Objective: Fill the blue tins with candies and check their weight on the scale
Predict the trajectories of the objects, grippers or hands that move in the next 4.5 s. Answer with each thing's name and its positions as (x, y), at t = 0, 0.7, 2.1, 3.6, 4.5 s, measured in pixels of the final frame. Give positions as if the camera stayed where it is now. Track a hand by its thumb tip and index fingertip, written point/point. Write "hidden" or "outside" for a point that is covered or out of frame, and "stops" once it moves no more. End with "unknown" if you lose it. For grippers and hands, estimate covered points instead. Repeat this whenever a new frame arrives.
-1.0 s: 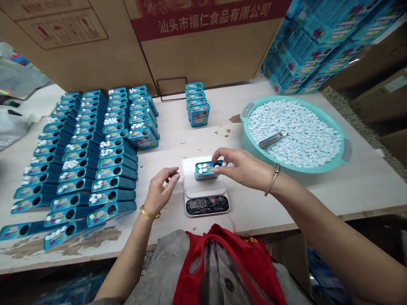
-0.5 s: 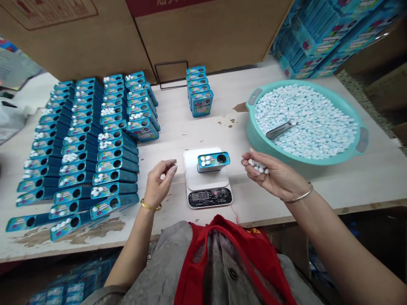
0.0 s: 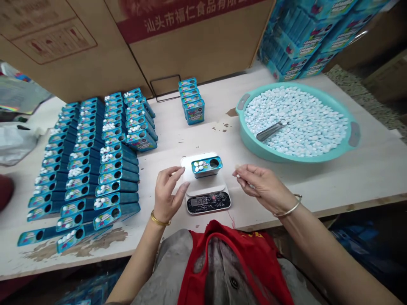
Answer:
blue candy tin: (207, 166) (207, 166) (207, 166) (206, 157) (196, 118)
handful of white candies: (245, 179) (258, 182) (259, 192) (249, 194) (240, 196)
left hand: (186, 181)/(185, 168) (198, 186)/(195, 163) (200, 172)/(204, 171) (211, 161)/(207, 146) (142, 144)/(140, 143)
right hand: (235, 167)/(233, 176) (252, 167)/(245, 175) (252, 178)/(245, 184) (242, 177)/(233, 185) (234, 182)/(227, 189)

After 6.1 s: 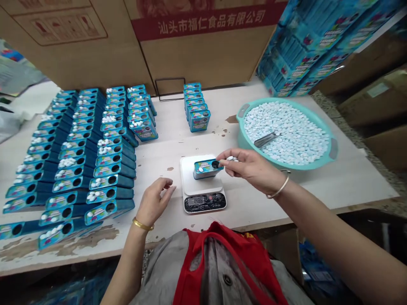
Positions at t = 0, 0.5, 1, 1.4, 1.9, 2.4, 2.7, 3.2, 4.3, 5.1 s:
handful of white candies: hidden hidden hidden hidden hidden hidden hidden hidden (302, 141) (250, 170)
left hand: (174, 186)/(173, 186) (174, 187)/(173, 186) (175, 187)/(174, 186) (176, 187)/(175, 186) (172, 192)/(170, 191) (174, 189)/(174, 189) (179, 186)/(179, 186) (215, 186)/(213, 167) (174, 180)/(173, 175) (211, 172)/(207, 162)
right hand: (219, 161)/(219, 162) (215, 165)/(210, 164) (216, 156)/(205, 150) (232, 149)/(227, 140) (273, 187)/(272, 187) (288, 170)/(274, 172) (244, 145)/(231, 150) (290, 143)/(293, 145) (296, 140)/(303, 141) (252, 160)/(245, 164)

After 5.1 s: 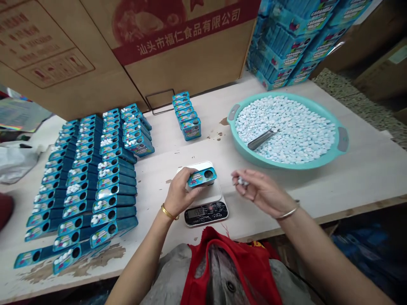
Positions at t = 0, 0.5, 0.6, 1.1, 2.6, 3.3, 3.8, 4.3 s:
blue candy tin: (202, 178) (210, 181) (206, 178) (201, 175) (194, 139) stops
blue candy tin: (139, 146) (139, 146) (139, 146) (139, 146) (139, 146) (138, 146) (197, 176) (200, 181)
handful of white candies: (242, 181) (227, 197) (225, 193) (220, 190) (225, 184) (232, 190) (245, 202) (254, 213)
left hand: (205, 186)/(199, 175) (206, 192)/(212, 182) (205, 189)/(209, 181) (200, 186)/(207, 178) (196, 144)/(192, 136) (145, 150)/(142, 147) (201, 178)/(197, 177) (179, 183)/(173, 180)
right hand: (241, 171)/(237, 175) (225, 180)/(221, 189) (222, 178)/(218, 188) (219, 178)/(215, 186) (222, 173)/(217, 175) (228, 181)/(226, 180) (242, 195)/(239, 192) (247, 210)/(245, 203)

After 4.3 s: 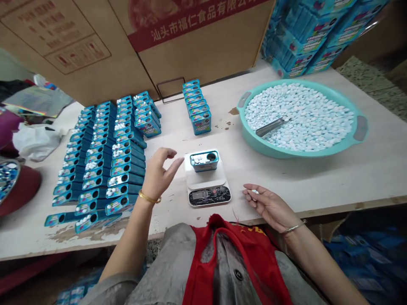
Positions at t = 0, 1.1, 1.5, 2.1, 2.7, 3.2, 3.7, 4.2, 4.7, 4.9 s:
handful of white candies: (254, 194) (210, 181) (198, 178) (207, 175) (220, 179) (244, 184) (232, 168) (220, 152) stops
left hand: (184, 160)/(179, 158) (198, 165)/(201, 159) (198, 164)/(199, 163) (202, 162)/(207, 156) (199, 159)/(200, 153) (173, 157)/(173, 154) (178, 161)/(179, 160) (174, 163)/(175, 162) stops
right hand: (247, 190)/(246, 185) (208, 171)/(203, 175) (200, 171)/(195, 172) (206, 169)/(203, 169) (217, 171)/(214, 172) (237, 175)/(236, 175) (210, 150)/(212, 155) (207, 156)/(203, 156) (202, 155)/(204, 157) (199, 157)/(203, 157)

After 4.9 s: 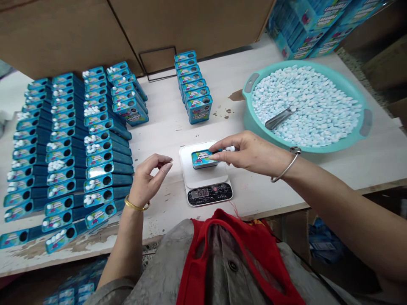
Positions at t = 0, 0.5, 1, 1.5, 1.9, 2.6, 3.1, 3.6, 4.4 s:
blue candy tin: (206, 158) (206, 158) (206, 158) (206, 158) (206, 158) (199, 115) (202, 120) stops
blue candy tin: (131, 111) (131, 111) (131, 111) (131, 111) (131, 111) (131, 111) (126, 106) (207, 156) (187, 160)
handful of white candies: (230, 149) (239, 153) (248, 157) (255, 160) (259, 178) (248, 180) (249, 181) (237, 177) (235, 171)
left hand: (171, 165)/(172, 164) (172, 166)/(172, 164) (174, 167)/(175, 166) (175, 167)/(175, 165) (187, 164)/(184, 155) (195, 118)/(191, 104) (132, 114)/(132, 113) (214, 157)/(210, 158) (156, 199)/(155, 195)
right hand: (208, 158)/(209, 156) (218, 147)/(215, 148) (214, 151)/(209, 151) (250, 151)/(244, 152) (253, 165)/(249, 168) (245, 167)/(240, 170) (243, 169)/(237, 172) (228, 166)/(222, 170) (221, 162)/(224, 163)

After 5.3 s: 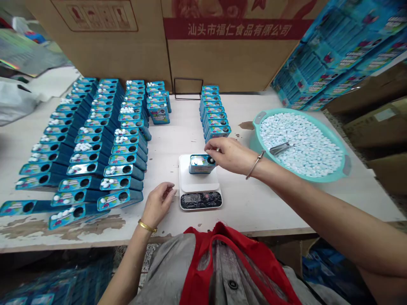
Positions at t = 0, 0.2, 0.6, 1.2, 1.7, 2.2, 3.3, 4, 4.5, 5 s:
blue candy tin: (202, 164) (202, 164) (202, 164) (202, 164) (202, 164) (202, 164) (202, 164) (203, 162) (219, 138) (211, 146)
left hand: (175, 190)/(175, 188) (175, 190)/(174, 189) (174, 192)/(174, 190) (174, 194)/(174, 193) (173, 194)/(173, 193) (174, 193)/(173, 193) (177, 178)/(178, 173) (208, 168)/(212, 153) (227, 141)/(229, 134) (159, 111)/(159, 107)
right hand: (208, 151)/(206, 156) (208, 150)/(204, 154) (209, 152)/(202, 150) (289, 167)/(297, 166) (301, 157)/(304, 157) (218, 158)/(220, 158) (289, 167)/(296, 167) (289, 159)/(291, 160) (284, 155)/(286, 157) (275, 155)/(282, 159)

